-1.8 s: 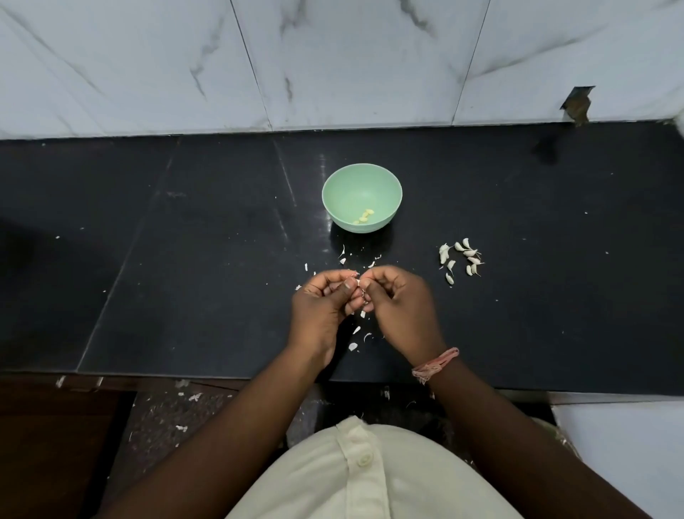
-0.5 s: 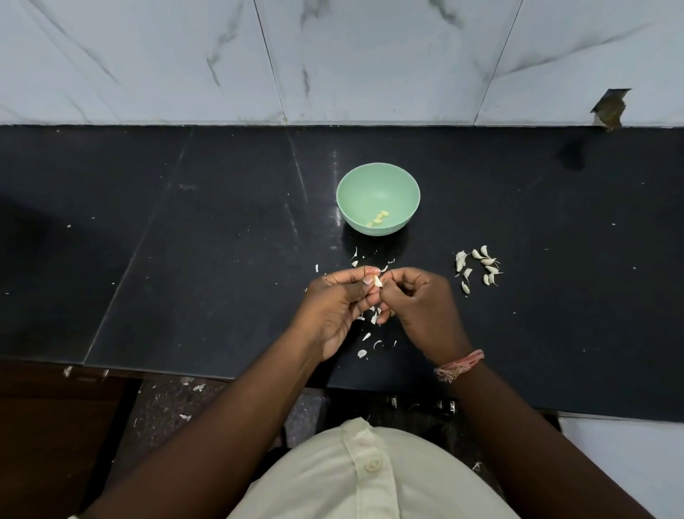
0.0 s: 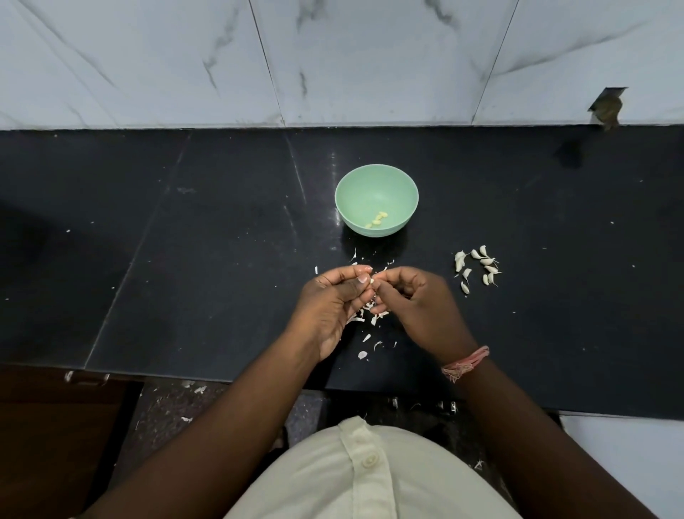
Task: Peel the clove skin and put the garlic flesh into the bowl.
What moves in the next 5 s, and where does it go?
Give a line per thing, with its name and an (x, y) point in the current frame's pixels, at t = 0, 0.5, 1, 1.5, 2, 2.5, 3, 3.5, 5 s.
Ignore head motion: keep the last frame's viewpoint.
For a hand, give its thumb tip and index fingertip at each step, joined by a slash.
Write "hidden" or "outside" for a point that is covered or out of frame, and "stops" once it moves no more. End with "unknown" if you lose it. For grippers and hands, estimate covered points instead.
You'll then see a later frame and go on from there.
small garlic clove: (371, 281) (374, 286) (374, 280) (363, 301) (365, 294) stops
left hand: (367, 281)/(371, 272) (370, 283)/(375, 274) (368, 282)/(376, 273) (361, 303)/(363, 294) (362, 300)/(361, 289) (368, 297)/(369, 287) (363, 295)/(368, 293) stops
right hand: (377, 286)/(372, 283) (379, 293)/(378, 296) (382, 282)/(380, 285) (388, 303)/(374, 300) (374, 300)/(368, 298) (374, 295)/(368, 290) (377, 295)/(369, 295) (378, 297)/(372, 287) (372, 294)/(365, 298)

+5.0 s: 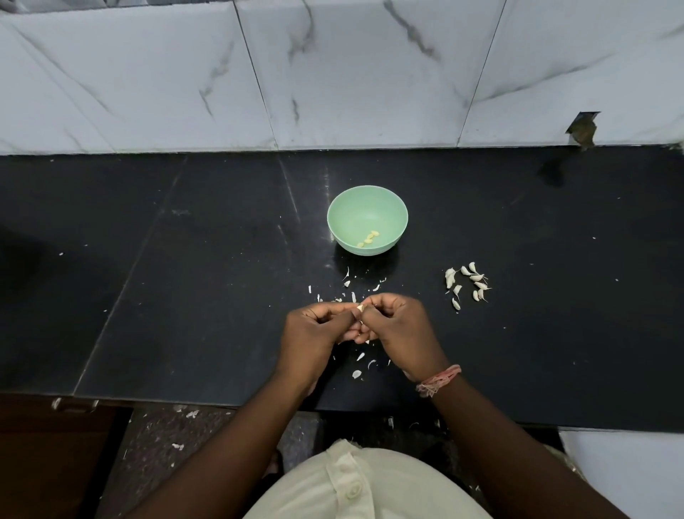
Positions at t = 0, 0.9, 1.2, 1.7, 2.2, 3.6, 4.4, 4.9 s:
right hand: (365, 312)/(358, 317) (363, 315)/(363, 317) (383, 313)/(373, 311) (366, 311)/(363, 309) (360, 313)/(361, 320) (373, 311)/(370, 314) (364, 310)/(364, 317) (368, 309)/(365, 319)

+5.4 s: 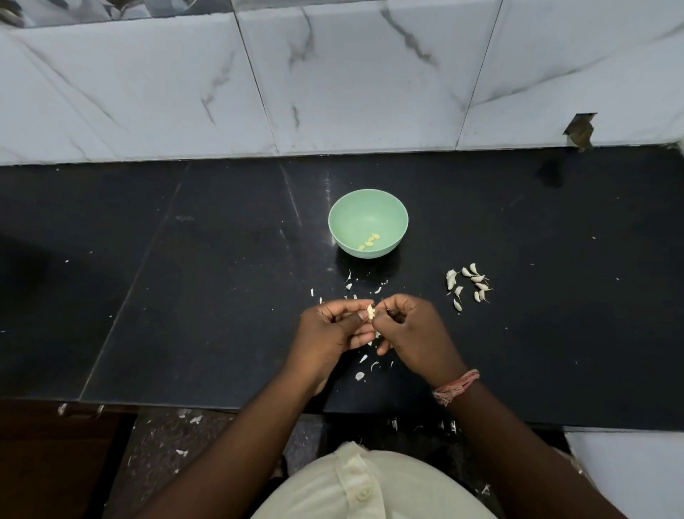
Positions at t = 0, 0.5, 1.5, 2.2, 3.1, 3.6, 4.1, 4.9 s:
small garlic clove: (370, 312) (369, 320) (360, 315) (368, 313) (362, 311) (356, 323) (360, 324) (363, 315)
left hand: (366, 315)/(372, 306) (366, 314)/(370, 313) (359, 318)/(359, 311) (364, 313)/(366, 309) (356, 314)/(357, 307) (353, 328)/(349, 312) (358, 330)/(358, 322) (363, 322)/(363, 307)
right hand: (375, 316)/(374, 320) (373, 321)/(373, 323) (370, 319)/(364, 313) (371, 317)/(373, 322) (375, 306)/(375, 317) (363, 326)/(366, 298) (365, 328)/(383, 313) (373, 319)/(381, 302)

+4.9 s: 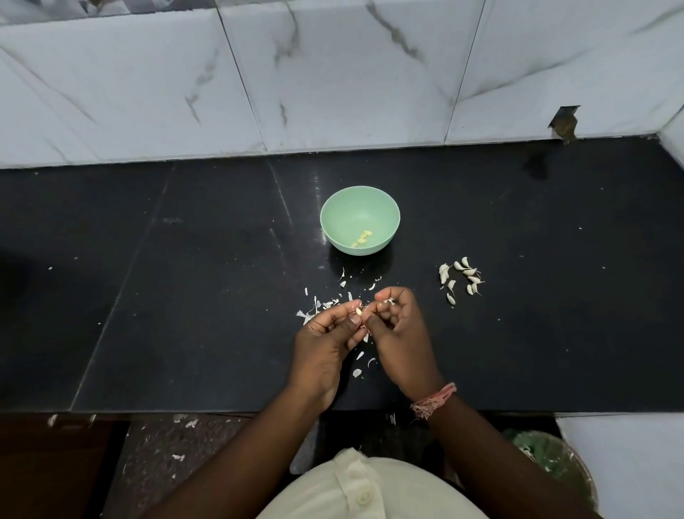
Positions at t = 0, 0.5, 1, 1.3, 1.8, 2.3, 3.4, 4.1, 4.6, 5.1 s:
small garlic clove: (359, 312) (362, 313) (363, 313) (364, 312) (359, 304) (357, 302) (360, 304) (362, 307) (347, 309) (347, 306)
left hand: (359, 319)/(359, 305) (363, 319)/(364, 305) (365, 320)/(367, 307) (363, 318)/(365, 305) (358, 313)/(357, 297) (354, 308)/(353, 294) (351, 308)/(353, 302) (356, 309)/(357, 297) (343, 309)/(349, 303) (343, 302)/(347, 301)
right hand: (369, 316)/(376, 299) (370, 316)/(372, 303) (371, 317)/(372, 310) (372, 316)/(371, 309) (366, 307)/(367, 299) (369, 301)/(369, 288) (366, 307)/(380, 288) (368, 312)/(384, 292) (384, 290)/(374, 301) (373, 307)/(372, 303)

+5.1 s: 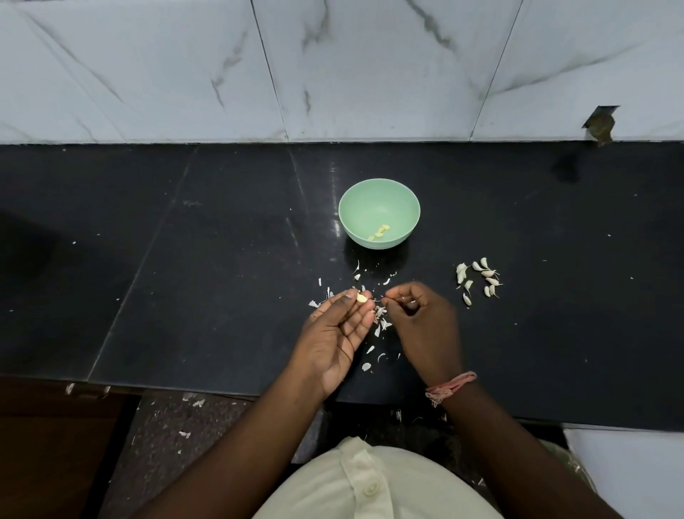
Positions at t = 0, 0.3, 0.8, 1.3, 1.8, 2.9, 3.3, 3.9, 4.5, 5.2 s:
small garlic clove: (361, 299) (362, 301) (365, 298) (371, 296) (369, 291) (376, 292) (377, 292) (362, 287) (367, 289) (369, 286)
left hand: (358, 295)/(361, 294) (359, 296)/(356, 291) (361, 303)/(350, 290) (367, 300)/(354, 285) (364, 293)/(355, 281) (369, 291)/(378, 287) (370, 292)/(376, 291) (361, 289)/(368, 294) (362, 290)/(369, 290) (368, 290)/(373, 291)
right hand: (387, 302)/(387, 297) (394, 300)/(384, 287) (370, 302)/(369, 301) (373, 296)/(370, 305) (387, 286)/(373, 281) (379, 294)/(377, 312) (376, 297)/(377, 306) (400, 292)/(405, 318) (377, 296)/(373, 280) (382, 289)/(378, 293)

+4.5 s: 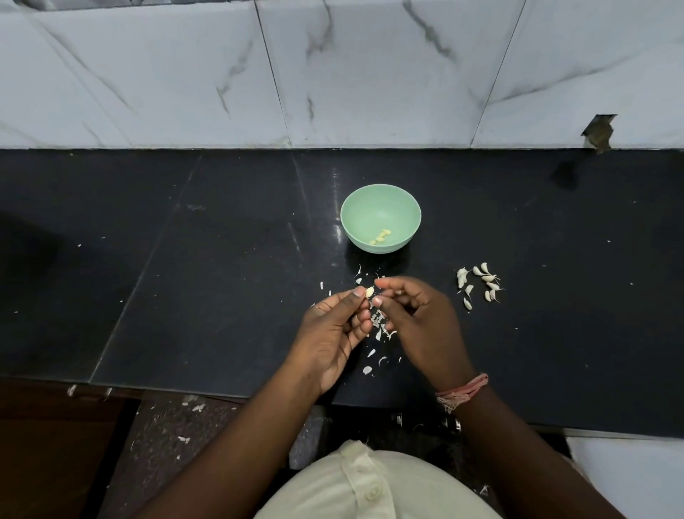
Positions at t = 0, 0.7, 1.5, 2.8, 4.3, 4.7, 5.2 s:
small garlic clove: (369, 292) (370, 290) (372, 239) (365, 224) stops
left hand: (364, 293)/(370, 294) (369, 293)/(374, 294) (375, 243)/(381, 247) (347, 266)/(361, 265) (383, 265)/(406, 270) (448, 279)/(453, 279) (449, 280)/(461, 275)
right hand: (378, 300)/(374, 283) (383, 292)/(379, 296) (403, 273)/(398, 296) (351, 268)/(333, 271) (432, 276)/(425, 278) (490, 282)/(489, 288) (470, 287)/(471, 288)

